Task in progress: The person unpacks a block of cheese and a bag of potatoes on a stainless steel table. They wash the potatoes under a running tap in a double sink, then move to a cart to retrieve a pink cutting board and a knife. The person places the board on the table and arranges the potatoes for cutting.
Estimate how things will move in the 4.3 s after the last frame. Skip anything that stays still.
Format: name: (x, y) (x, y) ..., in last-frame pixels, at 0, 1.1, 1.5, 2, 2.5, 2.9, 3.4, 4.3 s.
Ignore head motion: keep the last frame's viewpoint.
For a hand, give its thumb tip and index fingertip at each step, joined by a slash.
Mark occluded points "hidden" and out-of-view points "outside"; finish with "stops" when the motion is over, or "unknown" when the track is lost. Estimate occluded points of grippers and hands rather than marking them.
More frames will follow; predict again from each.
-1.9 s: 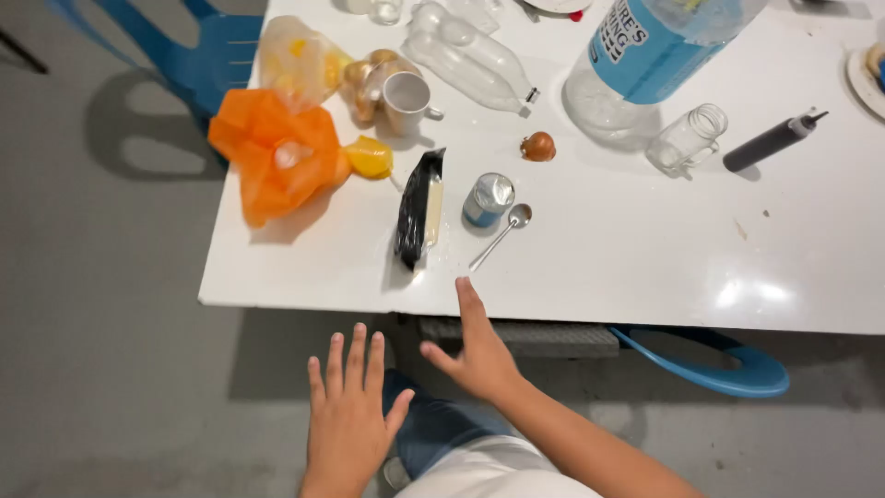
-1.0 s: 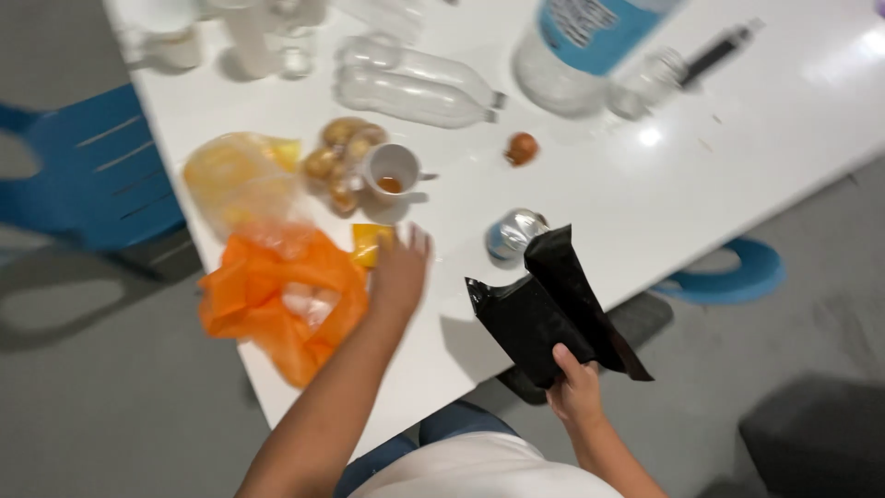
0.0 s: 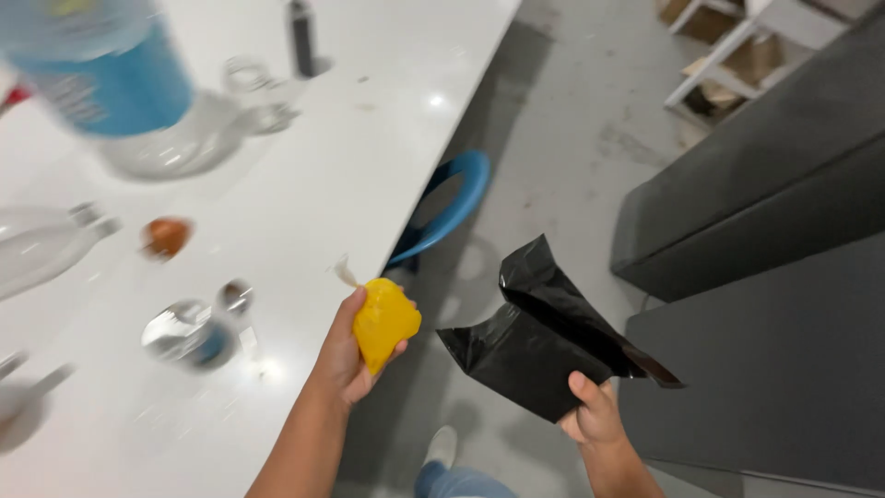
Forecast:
cheese block in black wrapper: (542, 343) (729, 47) outside outside outside outside outside outside
small knotted bag of yellow margarine: (384, 321) outside outside outside outside hidden hidden outside
left hand: (360, 286)/(397, 288) outside outside outside outside outside outside outside
right hand: (574, 370)/(562, 332) (732, 94)/(720, 94) (741, 2)/(726, 4) outside outside outside outside outside

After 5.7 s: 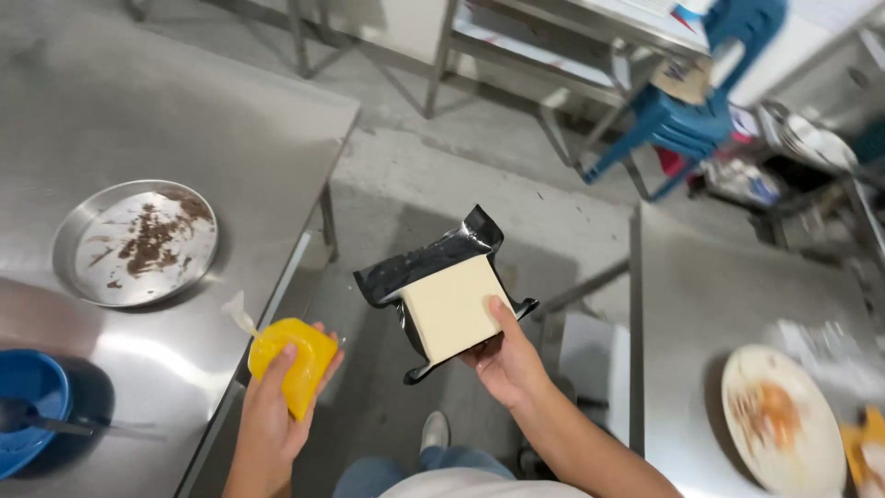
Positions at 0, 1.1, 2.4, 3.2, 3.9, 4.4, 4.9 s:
cheese block in black wrapper: (448, 299) (228, 106) (197, 86) stops
small knotted bag of yellow margarine: (293, 360) (191, 162) (167, 156) stops
round metal pan with brown crumbs: (135, 243) (135, 243) (137, 245) (168, 279) outside outside outside
left hand: (289, 347)/(298, 326) (171, 158)/(173, 178) (272, 384)/(224, 405) (209, 382)/(187, 395) outside outside outside
right hand: (498, 296)/(477, 290) (244, 79)/(244, 101) (201, 202)/(196, 203) (183, 199)/(168, 203) outside outside outside

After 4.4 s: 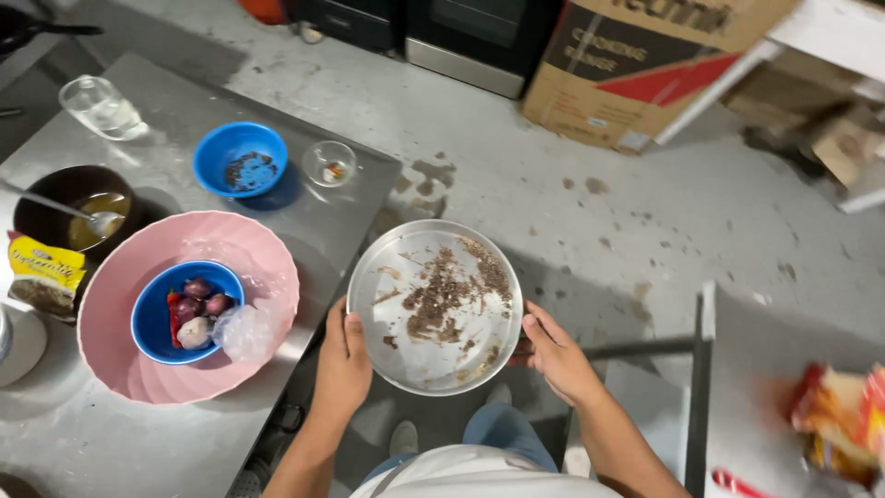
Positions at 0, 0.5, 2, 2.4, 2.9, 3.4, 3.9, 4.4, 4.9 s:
round metal pan with brown crumbs: (434, 307) (458, 149) (281, 210) (185, 421) (131, 395) (130, 410) (130, 410) hidden hidden
left hand: (355, 315)/(352, 295) (402, 179)/(389, 180) (304, 417)/(291, 443) outside outside (503, 412)/(529, 475) (662, 223)/(712, 234) (743, 101)/(771, 90) (875, 141)/outside
right hand: (528, 320)/(514, 303) (526, 130)/(510, 126) (316, 136)/(298, 149) (250, 346)/(235, 350) (201, 354)/(200, 355) (386, 375)/(340, 410) (619, 251)/(635, 296) (756, 131)/(787, 159) outside

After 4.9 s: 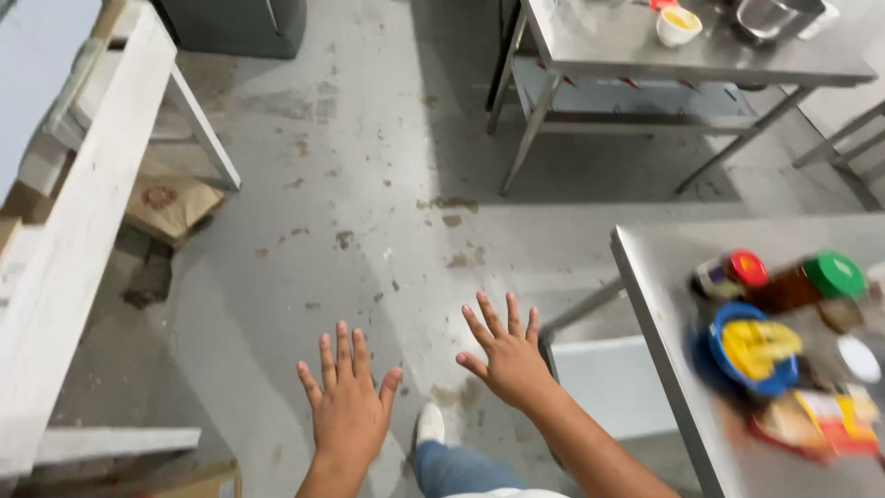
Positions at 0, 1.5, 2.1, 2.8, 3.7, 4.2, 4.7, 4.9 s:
left hand: (401, 376)/(357, 335) outside outside outside outside outside outside outside
right hand: (459, 359)/(466, 310) outside outside outside outside outside outside outside

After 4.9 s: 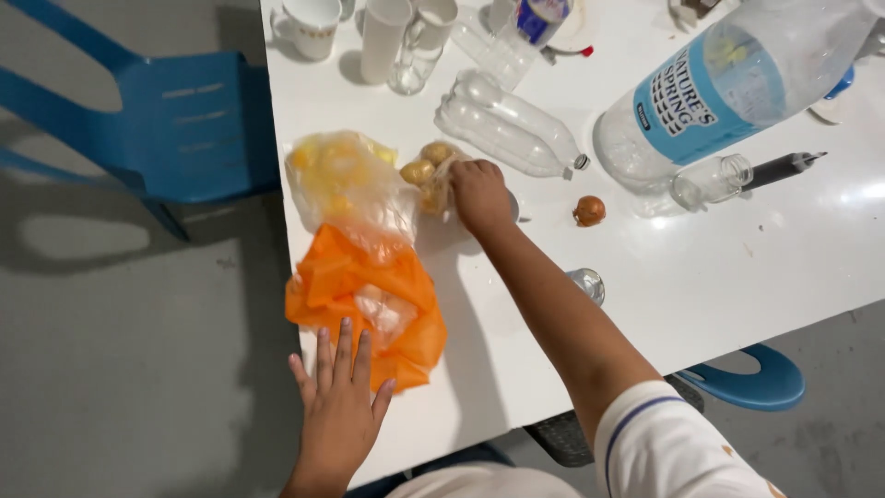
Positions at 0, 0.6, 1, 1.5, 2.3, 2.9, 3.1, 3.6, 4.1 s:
clear plastic bag of potatoes: (431, 177) (531, 157) outside outside (652, 491) (607, 417) (622, 440) (635, 453) (628, 461)
left hand: (393, 381)/(363, 330) (415, 355)/(406, 301) (689, 485)/(672, 444) outside (672, 473)/(656, 458) (653, 464)/(638, 442) (668, 458)/(629, 460) (664, 484)/(623, 482) (637, 495)/outside
right hand: (453, 183)/(451, 170) (645, 136)/(648, 125) (736, 464)/(689, 444) outside (763, 473)/(744, 463) (710, 452)/(661, 461) (726, 443)/(684, 454) (757, 461)/(706, 477) (756, 456)/(717, 489)

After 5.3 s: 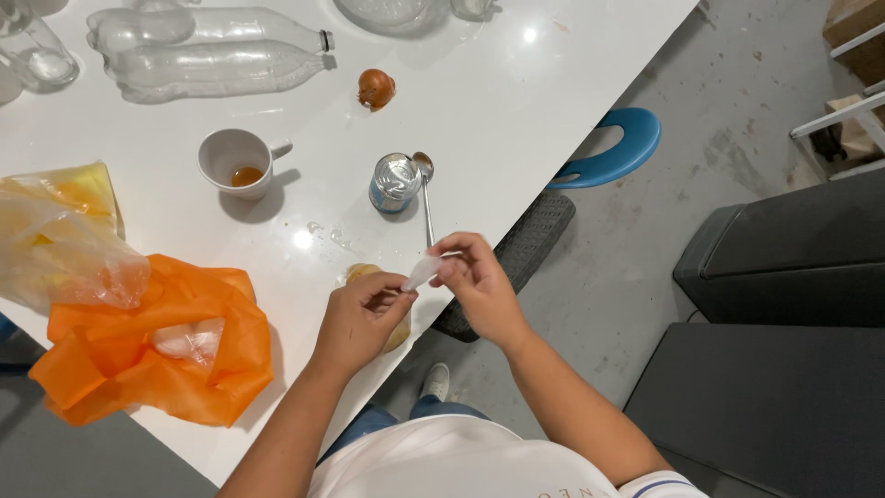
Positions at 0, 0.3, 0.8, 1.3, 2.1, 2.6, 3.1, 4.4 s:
clear plastic bag of potatoes: (376, 304) (378, 301) (378, 300) (383, 303) (379, 304) (385, 295) (386, 315) (399, 295)
left hand: (413, 297)/(408, 286) (416, 298)/(408, 290) (409, 293)/(401, 289) (396, 294)/(389, 286) (418, 304)/(411, 299) (417, 295)/(414, 285) (385, 276)/(394, 279) (418, 307)/(422, 305)
right hand: (445, 263)/(442, 250) (415, 294)/(412, 283) (417, 283)/(415, 281) (425, 282)/(427, 279) (424, 289)/(424, 280) (432, 268)/(437, 256) (406, 300)/(404, 292) (466, 248)/(464, 258)

